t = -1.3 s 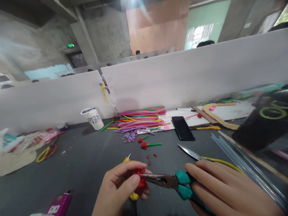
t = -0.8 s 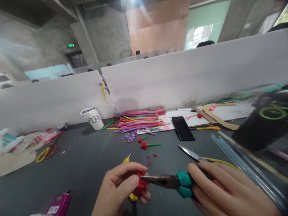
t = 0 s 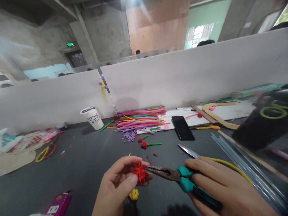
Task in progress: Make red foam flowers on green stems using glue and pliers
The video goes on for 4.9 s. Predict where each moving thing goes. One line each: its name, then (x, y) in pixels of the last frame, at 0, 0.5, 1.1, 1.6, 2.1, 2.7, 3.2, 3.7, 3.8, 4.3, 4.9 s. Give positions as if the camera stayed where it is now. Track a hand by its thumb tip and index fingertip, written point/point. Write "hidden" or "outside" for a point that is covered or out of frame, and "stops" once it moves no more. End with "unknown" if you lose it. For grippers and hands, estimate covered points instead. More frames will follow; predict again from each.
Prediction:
red foam flower with green stem: (140, 173) (139, 170) (140, 168) (139, 167) (141, 169) (141, 167) (143, 169) (143, 169) (143, 168) stops
teal-handled needle-nose pliers: (179, 176) (179, 175) (178, 175) (178, 176) (179, 178) (178, 181) (178, 183) (180, 184) (180, 183) (179, 182) (177, 179)
left hand: (142, 171)/(140, 161) (144, 172)/(141, 160) (150, 174)/(139, 162) (146, 171)/(138, 160) (147, 172)/(140, 161) (150, 173)/(139, 163) (145, 167)/(143, 160) (146, 168)/(144, 161) (145, 167)/(142, 160) stops
right hand: (197, 183)/(185, 184) (194, 182)/(186, 185) (194, 183)/(188, 191) (194, 184)/(186, 191) (198, 187)/(189, 193) (199, 186)/(190, 194) (201, 194)/(190, 193) (201, 192)/(191, 192) (202, 194)/(191, 193) (201, 195)/(190, 193) (194, 184)/(190, 196)

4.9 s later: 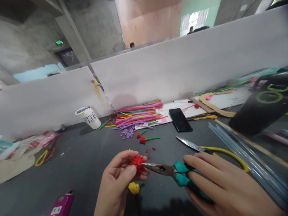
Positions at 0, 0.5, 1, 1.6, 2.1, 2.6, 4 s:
red foam flower with green stem: (138, 163) (136, 163) (137, 165) (136, 166) (137, 166) (137, 168) (139, 170)
teal-handled needle-nose pliers: (175, 172) (174, 173) (175, 174) (174, 175) (172, 179) (173, 175) (174, 173)
left hand: (140, 162)/(139, 155) (139, 165)/(133, 162) (141, 167)/(132, 163) (141, 170)/(132, 165) (140, 167)/(132, 169) (139, 163)/(131, 168) (142, 166)/(134, 169)
right hand: (191, 175)/(188, 187) (189, 177)/(184, 184) (191, 179)/(185, 181) (190, 179)/(184, 182) (185, 182)/(178, 195) (187, 179)/(183, 186) (185, 176)/(179, 179)

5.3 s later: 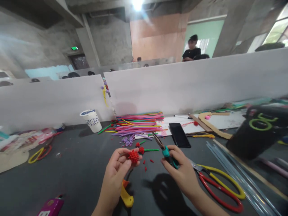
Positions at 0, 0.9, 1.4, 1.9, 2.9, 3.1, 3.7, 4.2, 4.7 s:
red foam flower with green stem: (134, 157) (125, 153) (135, 160) (130, 161) (131, 165) stops
teal-handled needle-nose pliers: (165, 152) (162, 158) (161, 160) (159, 163) (157, 171) stops
left hand: (132, 156)/(131, 154) (123, 153)/(124, 148) (134, 160)/(135, 152) (130, 164)/(130, 154) (136, 169)/(130, 160) (137, 168)/(130, 160) (130, 163)/(129, 162) (130, 161)/(130, 160) (130, 162)/(131, 160)
right hand: (162, 155)/(165, 162) (160, 163)/(162, 166) (161, 166)/(160, 170) (159, 168)/(159, 173) (163, 179)/(160, 179) (163, 178)/(160, 178) (161, 179)/(160, 178) (165, 175)/(161, 177) (163, 175)/(159, 176)

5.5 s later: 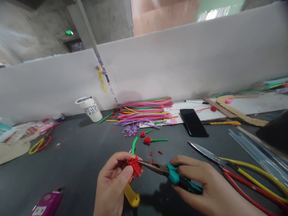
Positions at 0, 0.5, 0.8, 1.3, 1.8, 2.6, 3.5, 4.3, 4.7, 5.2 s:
left hand: (134, 161)/(134, 158) (133, 158)/(134, 158) (133, 158)/(132, 156) (134, 159)/(134, 156) (133, 157)/(133, 155) (135, 158)/(134, 156) (136, 163)/(135, 151) (136, 162)/(134, 158) stops
right hand: (174, 175)/(181, 195) (178, 171)/(174, 179) (180, 173)/(176, 178) (179, 172)/(176, 179) (179, 171)/(176, 177) (182, 174)/(178, 179) (180, 176)/(173, 178) (178, 176)/(171, 180) (176, 172)/(171, 179) (183, 171)/(178, 178)

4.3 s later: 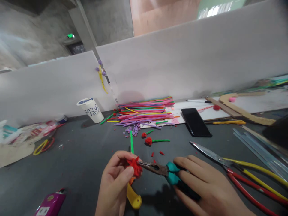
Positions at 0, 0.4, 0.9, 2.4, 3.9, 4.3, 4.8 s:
left hand: (136, 163)/(134, 159) (137, 163)/(135, 159) (136, 163)/(135, 160) (135, 160)/(132, 154) (136, 166)/(133, 160) (135, 165)/(132, 160) (134, 164)/(127, 160)
right hand: (179, 178)/(173, 182) (178, 174)/(172, 181) (185, 172)/(180, 179) (180, 176)/(173, 181) (187, 176)/(182, 181) (185, 175)/(180, 181) (183, 177)/(176, 182)

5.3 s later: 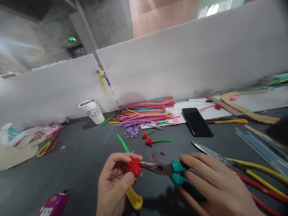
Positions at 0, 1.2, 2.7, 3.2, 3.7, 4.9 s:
right hand: (186, 176)/(182, 182) (180, 175)/(181, 180) (182, 175)/(180, 181) (183, 178)/(179, 182) (180, 177)/(173, 180) (180, 175)/(176, 181)

